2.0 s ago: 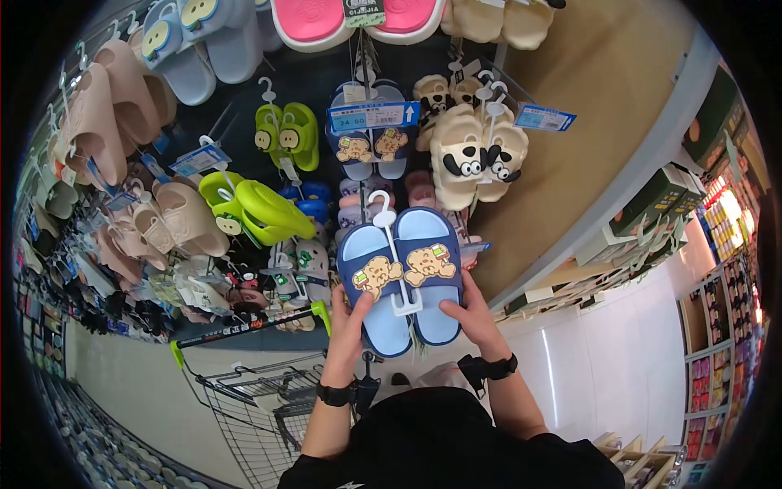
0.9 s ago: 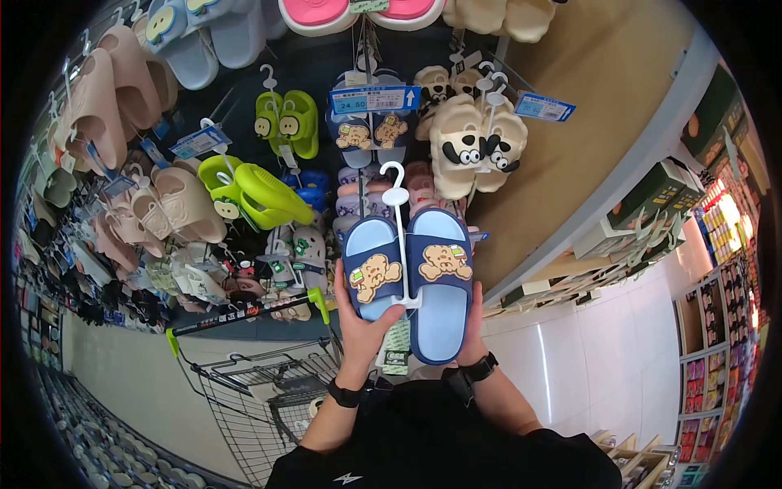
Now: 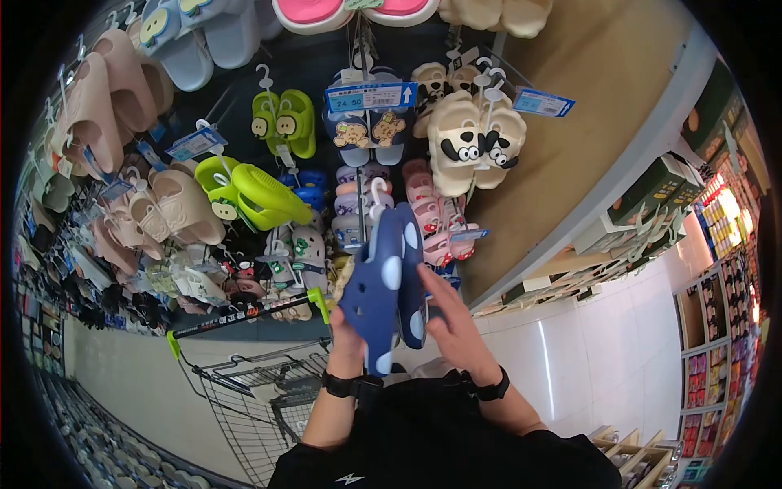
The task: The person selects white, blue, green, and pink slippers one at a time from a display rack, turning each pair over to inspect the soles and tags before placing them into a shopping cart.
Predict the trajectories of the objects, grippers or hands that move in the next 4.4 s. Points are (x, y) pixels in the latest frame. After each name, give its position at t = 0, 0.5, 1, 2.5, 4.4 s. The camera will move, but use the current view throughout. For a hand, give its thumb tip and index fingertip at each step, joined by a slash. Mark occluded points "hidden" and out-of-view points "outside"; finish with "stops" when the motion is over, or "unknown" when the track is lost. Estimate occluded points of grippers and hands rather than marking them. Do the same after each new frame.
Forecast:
blue slippers with bear decoration: (384, 284) (380, 288) (371, 281) (435, 274) (461, 306)
left hand: (340, 310)/(375, 270) (350, 312)/(363, 294) (339, 304)/(357, 284) (381, 297)/(370, 263) (451, 361)/(441, 342)
right hand: (417, 321)/(422, 273) (428, 290)/(419, 272) (413, 291)/(420, 257) (470, 313)/(452, 290) (506, 314)/(481, 288)

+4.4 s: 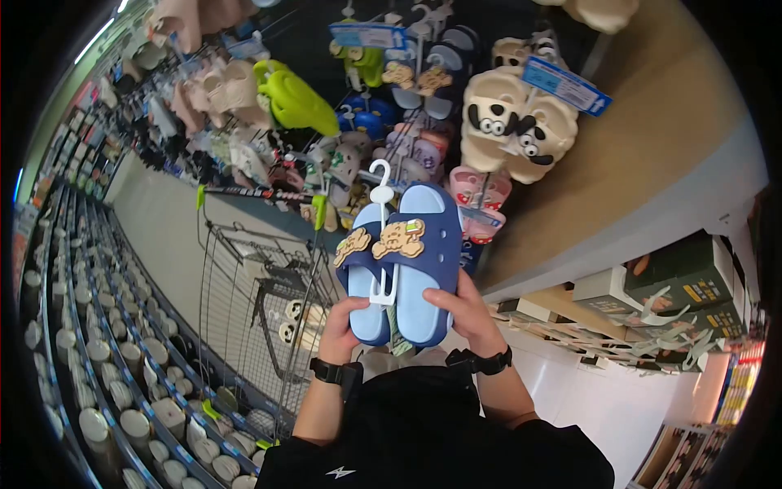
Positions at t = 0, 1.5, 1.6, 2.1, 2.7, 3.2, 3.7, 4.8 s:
blue slippers with bear decoration: (400, 263) (245, 380) (250, 377) (273, 363) (291, 368) (284, 370) (278, 367) (276, 367)
left hand: (367, 308)/(373, 288) (237, 393)/(243, 390) (246, 388)/(252, 387) (269, 377)/(271, 380) (292, 386)/(293, 389) (285, 388)/(280, 388) (281, 378)/(264, 371) (287, 376)/(269, 371)
right hand: (424, 292)/(425, 257) (249, 366)/(254, 367) (251, 362)/(255, 363) (285, 356)/(289, 348) (304, 359)/(299, 351) (295, 355)/(296, 352) (294, 357)/(298, 354) (288, 359)/(277, 358)

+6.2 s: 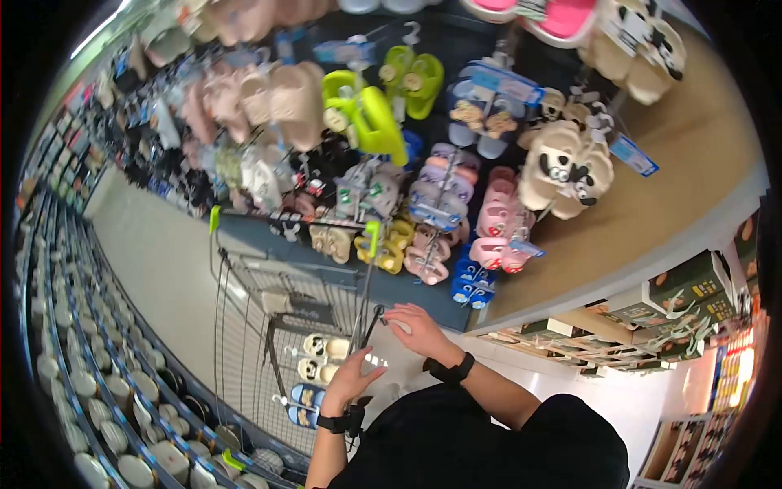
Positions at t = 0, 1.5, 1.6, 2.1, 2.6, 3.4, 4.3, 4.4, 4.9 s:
green slippers with apple decoration: (363, 116) (363, 116) (363, 116) (363, 116) (363, 116) (363, 116) (365, 121) (364, 128) (347, 146)
wire shopping cart with green corners: (293, 342) (238, 324) (232, 324) (210, 300) (198, 269) (185, 234) (159, 146) stops
left hand: (385, 370)/(371, 348) (318, 347)/(320, 343) (311, 345)/(313, 341) (280, 331)/(281, 319) (260, 300)/(259, 292) (249, 285)/(257, 274) (332, 107)/(329, 82) (330, 111)/(333, 92) (287, 132)/(303, 110)
right hand: (394, 326)/(388, 318) (299, 311)/(306, 300) (292, 309)/(300, 298) (273, 290)/(261, 274) (255, 274)/(241, 253) (321, 216)/(329, 213) (362, 140)/(390, 117) (362, 142)/(388, 120) (369, 141)/(383, 126)

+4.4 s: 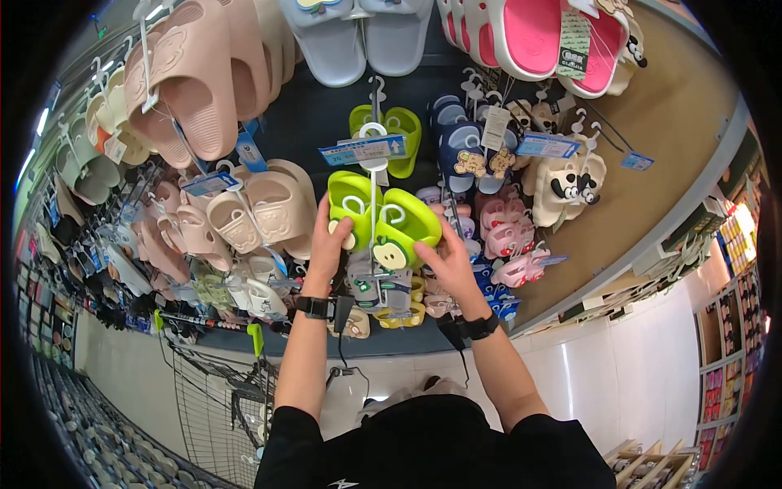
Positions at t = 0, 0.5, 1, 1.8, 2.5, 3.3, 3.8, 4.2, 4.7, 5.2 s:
green slippers with apple decoration: (380, 220) (388, 254) (383, 261) (380, 237) (376, 229) (375, 219) (379, 210) (368, 209) (364, 213) (382, 252)
left hand: (349, 219)/(333, 190) (341, 279)/(324, 233) (332, 282)/(323, 235) (357, 263)/(341, 223) (366, 176)/(345, 134) (346, 151)/(343, 139) (346, 144)/(346, 139) (347, 146)/(346, 142) (345, 150)/(343, 141) (351, 152)/(343, 138)
right hand: (414, 249)/(424, 211) (452, 259)/(440, 228) (453, 259)/(438, 227) (381, 194)/(395, 187) (376, 191)/(385, 188) (379, 179)/(388, 176) (384, 171)/(390, 166) (377, 164)/(385, 161) (366, 173)/(370, 168) (386, 223)/(395, 220)

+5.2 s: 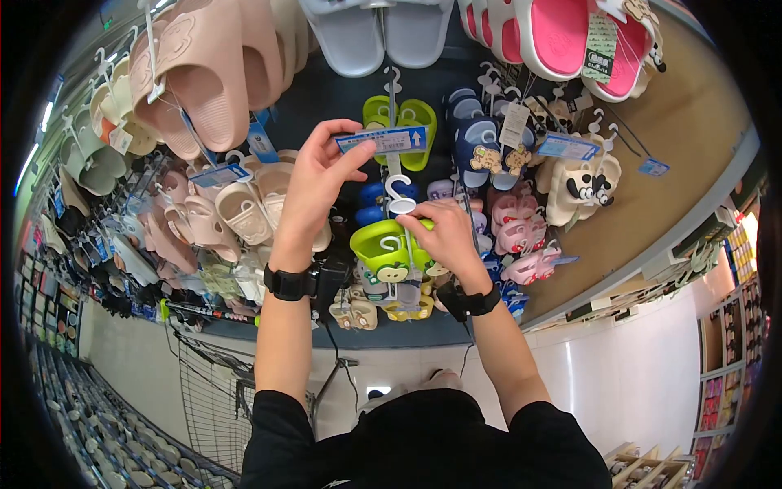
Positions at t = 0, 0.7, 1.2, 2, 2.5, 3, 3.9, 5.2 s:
green slippers with apple decoration: (396, 248) (391, 307) (347, 345) (413, 387) (383, 415) (294, 463) (212, 455) (336, 432)
left hand: (370, 146)/(361, 131) (374, 349)/(371, 275) (315, 353)/(338, 320) (367, 364)/(388, 361) (338, 415)/(354, 405) (271, 472)/(275, 457) (216, 469)/(204, 461) (313, 461)/(304, 423)
right hand: (403, 219)/(411, 217) (411, 278)/(422, 272) (370, 311)/(373, 300) (444, 346)/(425, 351) (397, 372)/(381, 380) (301, 446)/(293, 433) (218, 450)/(208, 433) (363, 460)/(356, 433)

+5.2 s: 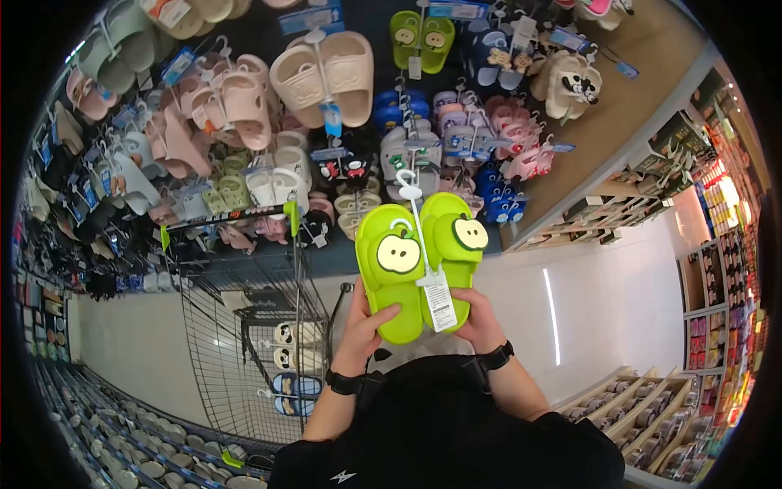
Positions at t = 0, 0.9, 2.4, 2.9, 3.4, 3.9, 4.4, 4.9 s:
green slippers with apple decoration: (419, 265) (519, 205) (473, 237) (478, 211) (496, 203) (516, 189) (520, 193) (531, 200)
left hand: (398, 308)/(379, 266) (531, 253)/(497, 219) (475, 268)/(467, 242) (487, 248)/(479, 227) (487, 231)/(470, 209) (497, 223)/(492, 209) (503, 232)/(500, 219) (505, 239)/(513, 214)
right hand: (452, 293)/(435, 270) (536, 253)/(525, 219) (473, 318)/(466, 275) (503, 295)/(518, 222) (522, 230)/(507, 200) (541, 217)/(525, 187) (545, 219)/(528, 189) (574, 186)/(537, 182)

